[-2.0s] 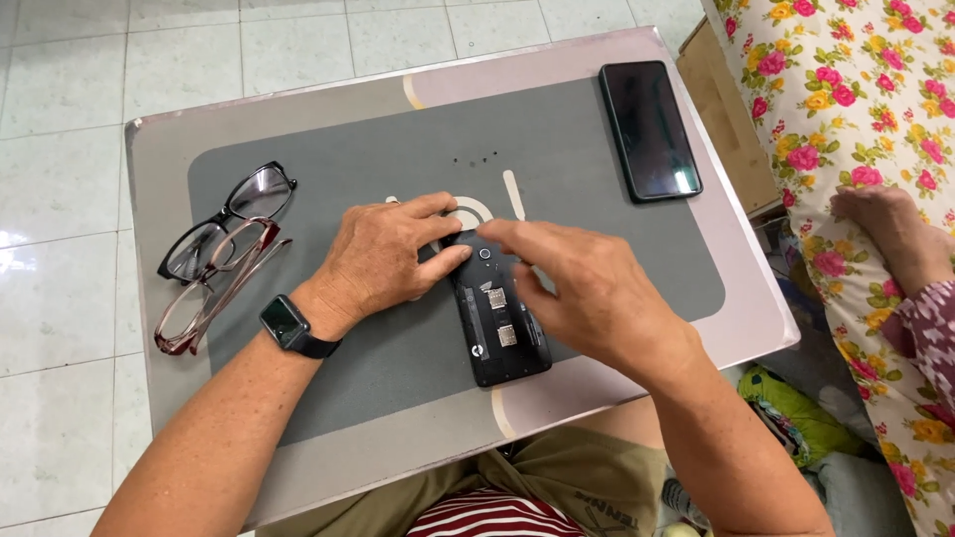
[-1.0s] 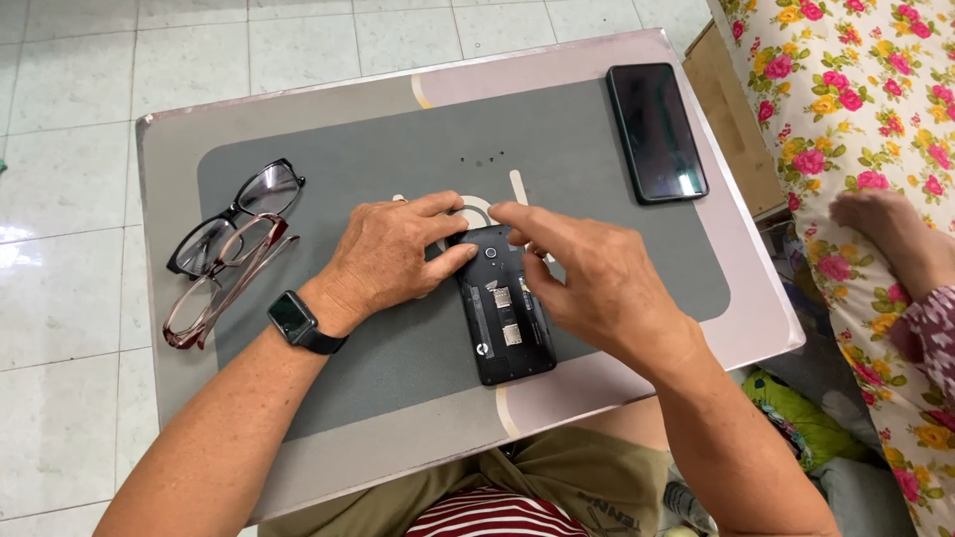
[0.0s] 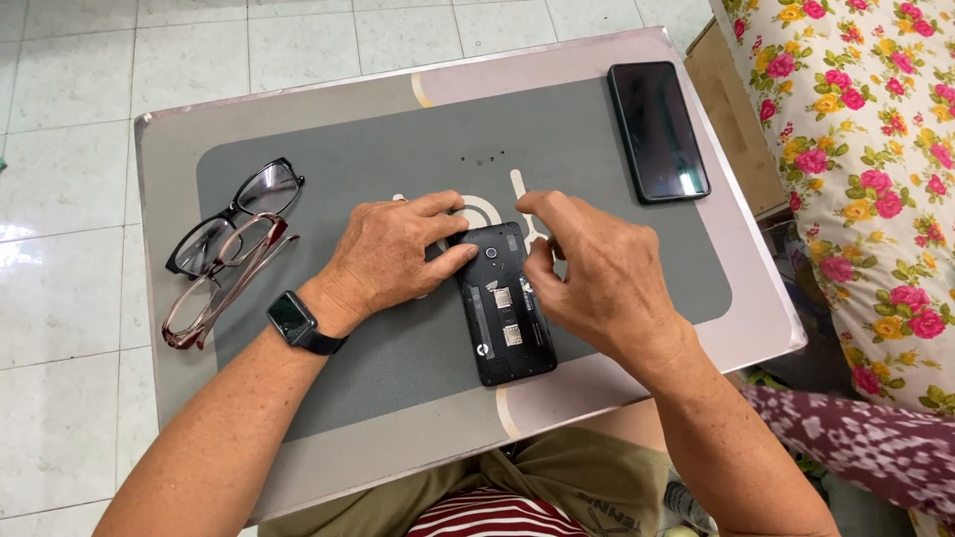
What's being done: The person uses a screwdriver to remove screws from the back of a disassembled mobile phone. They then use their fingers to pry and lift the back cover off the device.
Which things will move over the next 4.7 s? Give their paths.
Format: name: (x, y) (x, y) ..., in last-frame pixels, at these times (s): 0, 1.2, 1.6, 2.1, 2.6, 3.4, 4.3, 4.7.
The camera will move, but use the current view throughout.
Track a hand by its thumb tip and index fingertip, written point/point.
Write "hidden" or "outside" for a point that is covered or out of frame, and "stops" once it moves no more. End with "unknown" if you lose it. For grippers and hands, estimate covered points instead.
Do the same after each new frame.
right hand: (542, 240)/(517, 213) (547, 235)/(527, 215) (545, 249)/(505, 214) (518, 248)/(484, 218) (542, 255)/(498, 205) (540, 247)/(512, 205) (541, 239)/(524, 196) (533, 235)/(524, 203)

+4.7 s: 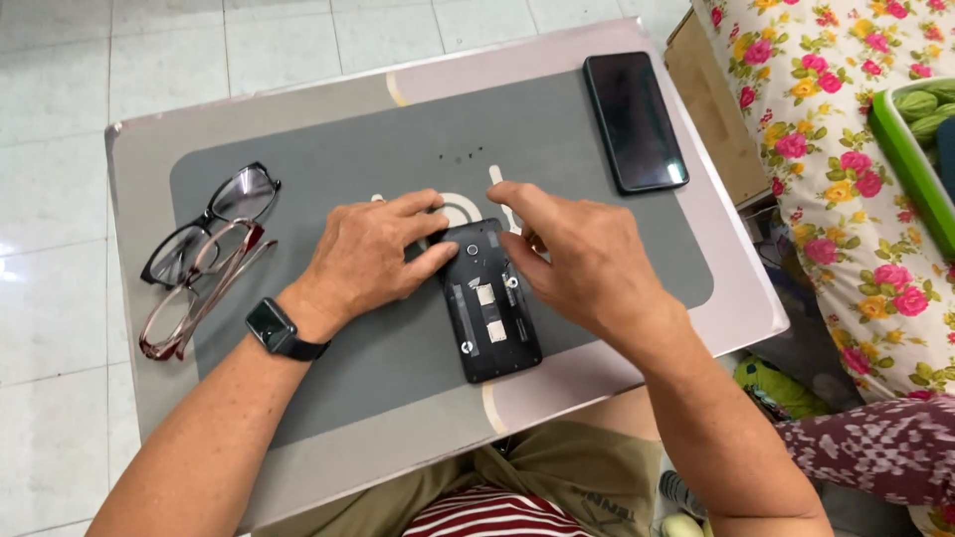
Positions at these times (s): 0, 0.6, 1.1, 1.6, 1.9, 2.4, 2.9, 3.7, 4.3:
right hand: (511, 231)/(500, 199) (511, 242)/(476, 211) (513, 237)/(492, 207) (514, 232)/(492, 209) (518, 241)/(493, 212) (518, 245)/(480, 212) (515, 244)/(470, 215) (520, 257)/(471, 220) (522, 241)/(490, 198)

